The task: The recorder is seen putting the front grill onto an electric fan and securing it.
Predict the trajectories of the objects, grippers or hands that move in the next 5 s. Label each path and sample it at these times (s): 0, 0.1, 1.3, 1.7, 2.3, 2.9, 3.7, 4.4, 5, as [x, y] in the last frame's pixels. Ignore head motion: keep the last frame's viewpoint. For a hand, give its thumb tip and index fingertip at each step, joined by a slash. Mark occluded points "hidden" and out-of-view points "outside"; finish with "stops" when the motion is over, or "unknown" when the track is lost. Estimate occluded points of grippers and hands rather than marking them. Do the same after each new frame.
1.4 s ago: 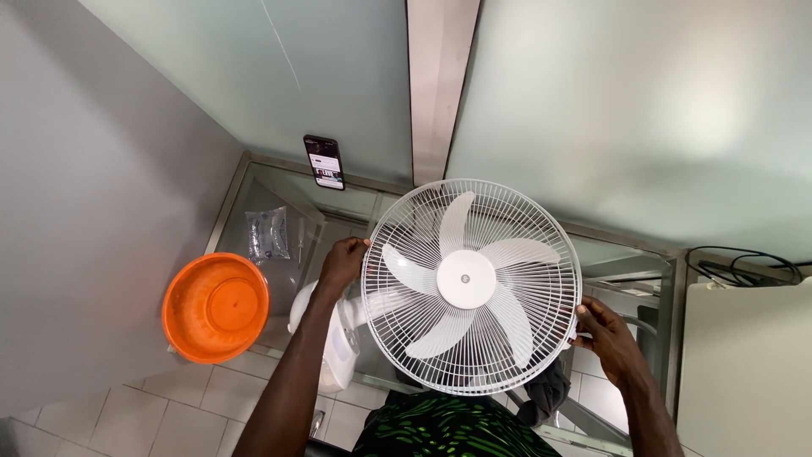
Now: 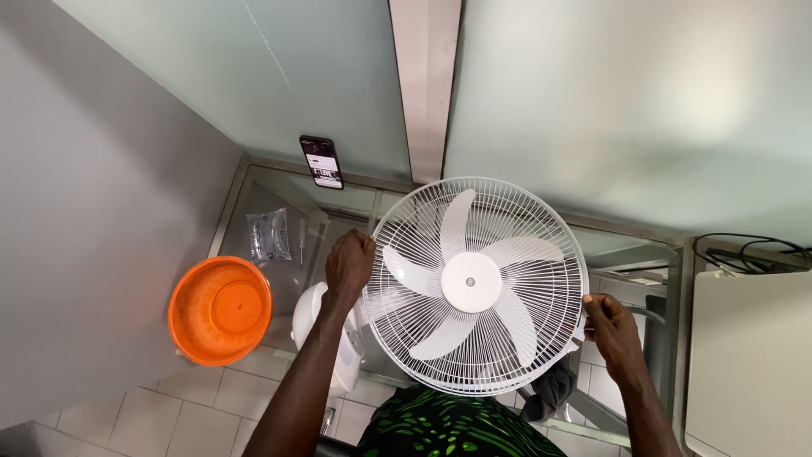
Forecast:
left hand: [371, 241]/[366, 246] [370, 240]/[365, 244] [373, 228]/[366, 243] [374, 228]/[367, 241] [375, 232]/[367, 236] [367, 256]/[370, 240] [367, 259]/[369, 252] [365, 261]/[364, 255] [363, 267]/[365, 254]
right hand: [588, 298]/[579, 302] [589, 297]/[578, 304] [588, 271]/[579, 280] [585, 262]/[577, 263] [585, 258]/[573, 267] [583, 252]/[575, 267] [586, 252]/[577, 264] [587, 257]/[588, 267] [588, 265]/[586, 263]

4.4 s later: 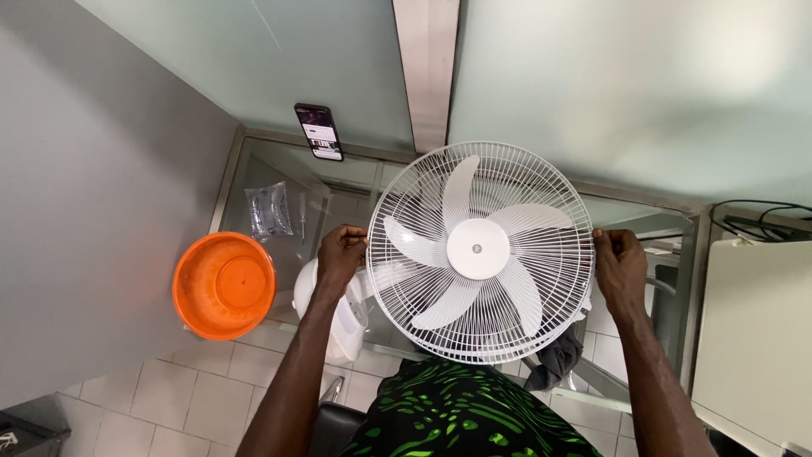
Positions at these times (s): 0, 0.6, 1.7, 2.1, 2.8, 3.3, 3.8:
right hand: [598, 230]/[599, 240] [599, 238]/[597, 236] [549, 343]/[553, 326] [538, 348]/[542, 331] [540, 344]/[544, 334] [541, 347]/[551, 330] [539, 352]/[562, 321]

